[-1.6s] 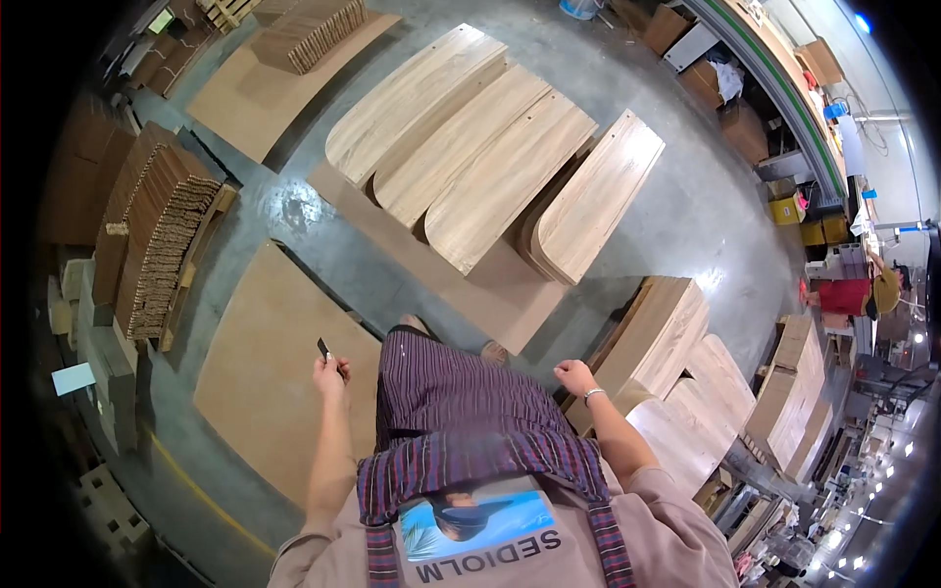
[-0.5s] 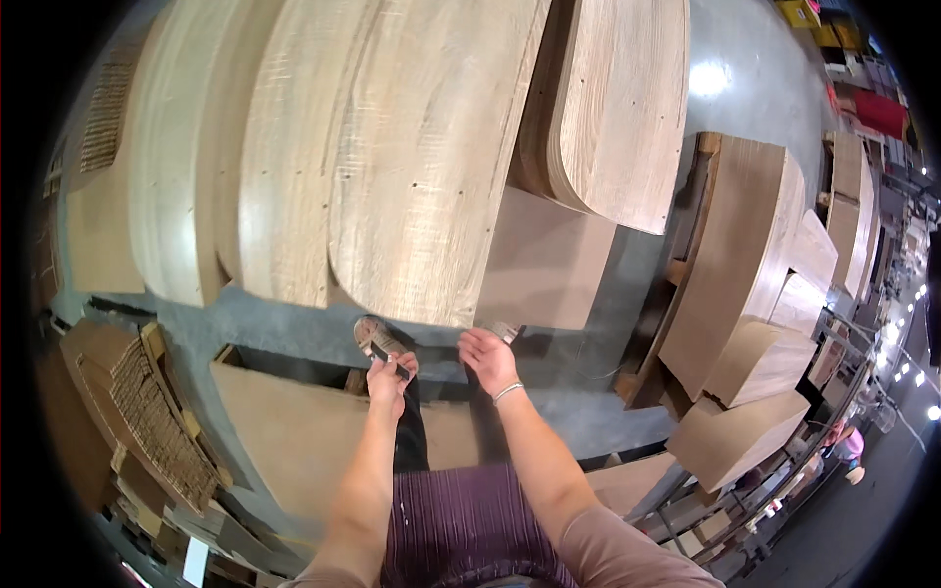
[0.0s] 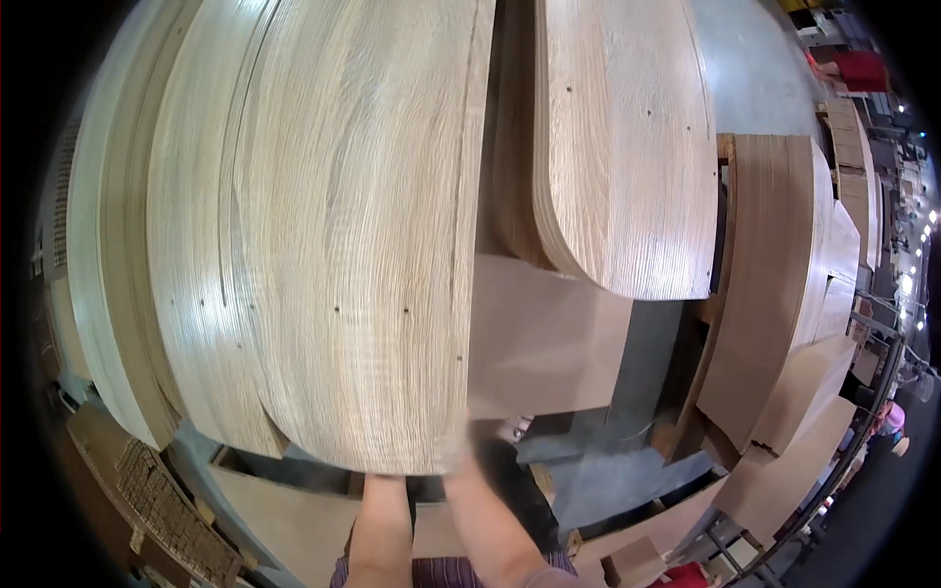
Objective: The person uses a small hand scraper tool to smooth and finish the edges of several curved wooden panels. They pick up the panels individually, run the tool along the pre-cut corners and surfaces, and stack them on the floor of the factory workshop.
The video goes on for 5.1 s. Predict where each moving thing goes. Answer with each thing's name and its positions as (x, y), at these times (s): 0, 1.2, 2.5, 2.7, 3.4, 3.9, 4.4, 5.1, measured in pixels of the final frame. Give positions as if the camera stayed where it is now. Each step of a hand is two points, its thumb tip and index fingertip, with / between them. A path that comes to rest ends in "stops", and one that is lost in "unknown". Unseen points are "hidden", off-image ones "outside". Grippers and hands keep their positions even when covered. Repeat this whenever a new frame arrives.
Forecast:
small dark scraper blade: hidden hidden (345, 391) (325, 387) (320, 393) (278, 397) (259, 395) (254, 402)
left hand: (366, 403)/(379, 384) (368, 257)/(377, 234) (350, 386)/(354, 379) (331, 387)/(331, 377) (325, 392)/(324, 383) (283, 397)/(280, 387) (265, 394)/(256, 386) (259, 400)/(250, 393)
right hand: (442, 392)/(420, 384) (458, 250)/(444, 232) (275, 328)/(273, 328) (288, 322)/(281, 325) (307, 399)/(306, 384) (305, 395)/(312, 385) stops

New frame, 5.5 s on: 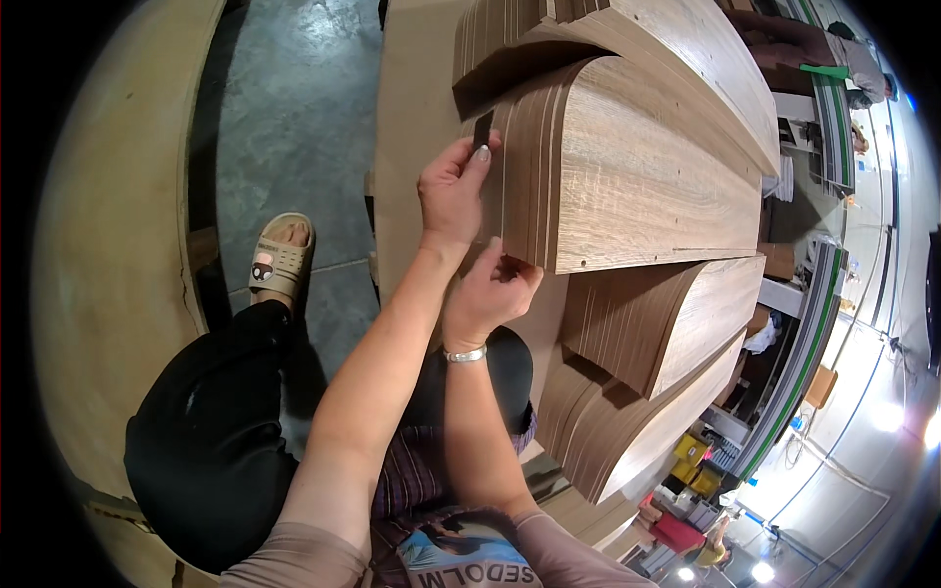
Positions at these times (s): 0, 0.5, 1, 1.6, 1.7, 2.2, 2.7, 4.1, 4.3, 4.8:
small dark scraper blade: (482, 134) (486, 139) (468, 132) (446, 112) (459, 93) (422, 62) outside stops
stack of curved oak-look panels: (684, 62) (684, 62) (684, 62) (684, 62) (684, 62) (684, 62) (684, 62) (666, 43) (665, 42) (666, 33)
left hand: (485, 151)/(495, 140) (486, 154)/(497, 146) (476, 144)/(488, 136) (452, 123)/(465, 120) (457, 107)/(469, 102) (430, 83)/(428, 70) outside (440, 87)/(444, 75) (439, 88)/(443, 75) (436, 70)/(436, 62)
right hand: (498, 237)/(507, 248) (496, 238)/(510, 245) (496, 240)/(513, 248) (488, 249)/(493, 252) (489, 246)/(494, 251) (484, 258)/(478, 245) (492, 235)/(477, 224) (494, 252)/(480, 238) stops

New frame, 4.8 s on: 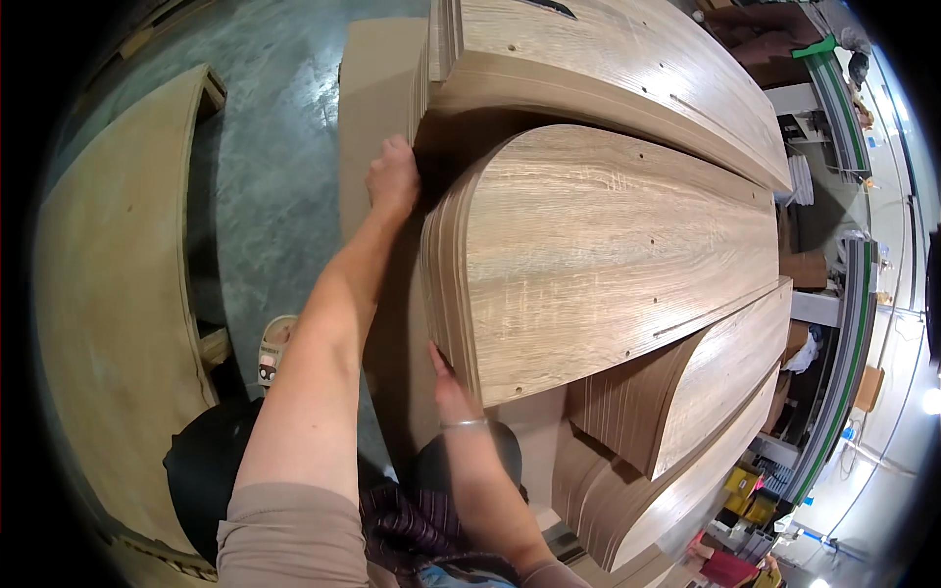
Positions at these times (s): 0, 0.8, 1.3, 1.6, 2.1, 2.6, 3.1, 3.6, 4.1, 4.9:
stack of curved oak-look panels: (617, 253) (617, 253) (607, 258) (612, 262) (639, 312) (607, 322) (599, 293) (594, 278) (595, 272) (595, 268)
stack of curved oak-look panels: (625, 62) (637, 54) (680, 112) stops
left hand: (400, 158)/(400, 149) (400, 118)/(393, 115) (459, 162)/(467, 169) (473, 171)/(476, 167) (410, 175)/(427, 173) (477, 120)/(518, 136) (463, 128)/(503, 147) (473, 139)/(498, 151) (469, 144)/(493, 149) (459, 148)/(483, 160)
right hand: (479, 339)/(472, 325) (470, 350)/(466, 334) (452, 338)/(457, 322) (435, 330)/(460, 317) (456, 366)/(470, 358) (454, 355)/(470, 354) (469, 347)/(468, 347) (475, 343)/(477, 344) (456, 348)/(468, 341) (443, 335)/(453, 337)

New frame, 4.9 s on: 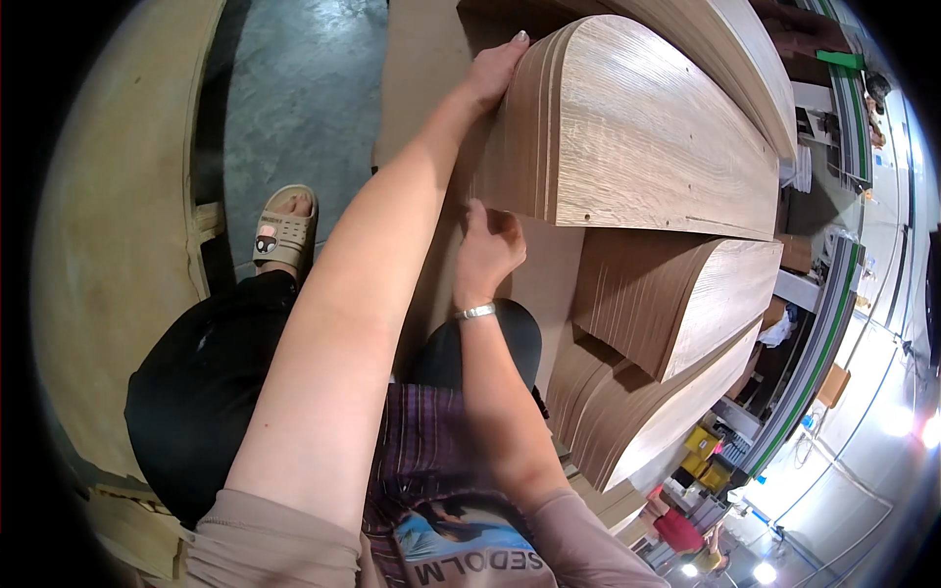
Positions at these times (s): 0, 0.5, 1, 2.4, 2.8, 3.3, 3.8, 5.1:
left hand: (525, 33)/(538, 52) (525, 39)/(537, 57) (526, 42)/(534, 63) (603, 51)/(596, 22) (603, 52)/(597, 25) (601, 52)/(597, 23) (595, 51)/(595, 26) (592, 46)/(603, 25)
right hand: (476, 205)/(482, 211) (479, 208)/(483, 210) (476, 206)/(486, 214) (524, 220)/(542, 233) (527, 232)/(549, 235) (440, 242)/(543, 224) (455, 250)/(539, 221) (530, 228)/(555, 241)

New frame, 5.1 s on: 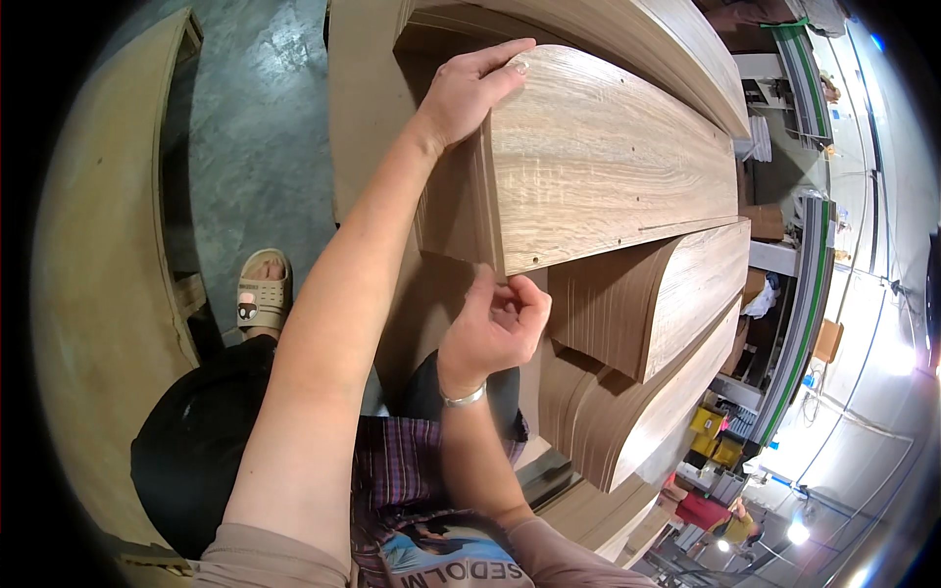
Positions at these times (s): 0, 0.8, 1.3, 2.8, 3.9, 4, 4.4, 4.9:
small dark scraper blade: hidden hidden hidden outside (353, 205) (364, 251) (376, 280) (399, 348)
left hand: (520, 75)/(531, 49) (515, 70)/(527, 47) (519, 69)/(532, 48) outside (359, 221)/(357, 216) (371, 259)/(370, 257) (381, 293)/(380, 293) (400, 345)/(402, 345)
right hand: (484, 267)/(510, 276) (486, 265)/(522, 258) (478, 264)/(516, 265) (596, 140)/(618, 121) (549, 132)/(553, 84) (546, 134)/(550, 85) (556, 133)/(559, 81) (546, 129)/(555, 80)

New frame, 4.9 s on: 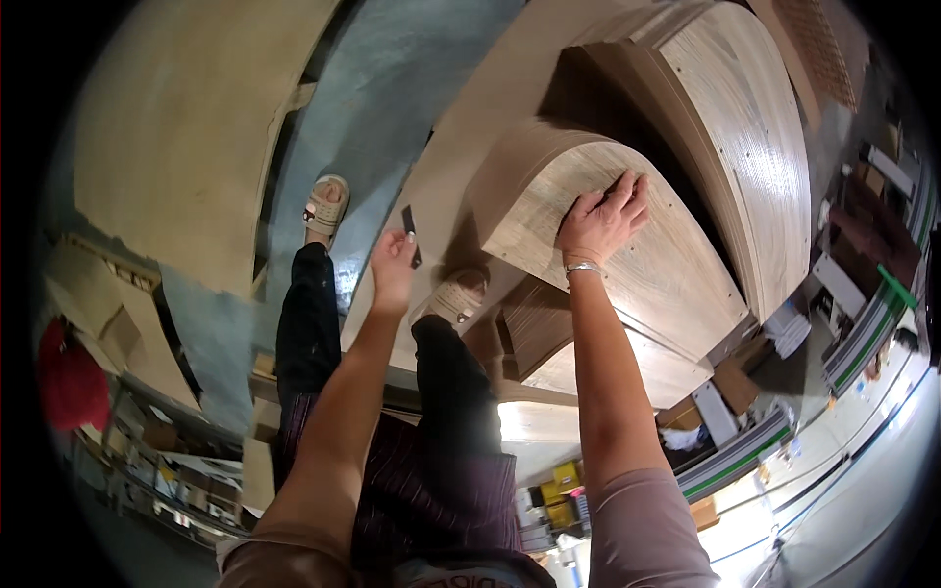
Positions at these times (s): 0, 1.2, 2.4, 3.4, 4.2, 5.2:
small dark scraper blade: (410, 235) (489, 222) (491, 218) (472, 233) (469, 208) (484, 200)
left hand: (412, 235)/(413, 235) (488, 228)/(485, 235) (489, 224)/(484, 234) (473, 244)/(464, 256) (478, 217)/(473, 224) (483, 207)/(477, 217)
right hand: (598, 194)/(632, 171) (510, 196)/(514, 194) (520, 190)/(524, 186) (513, 183)/(524, 180) (511, 187)/(517, 183) (525, 186)/(530, 180)

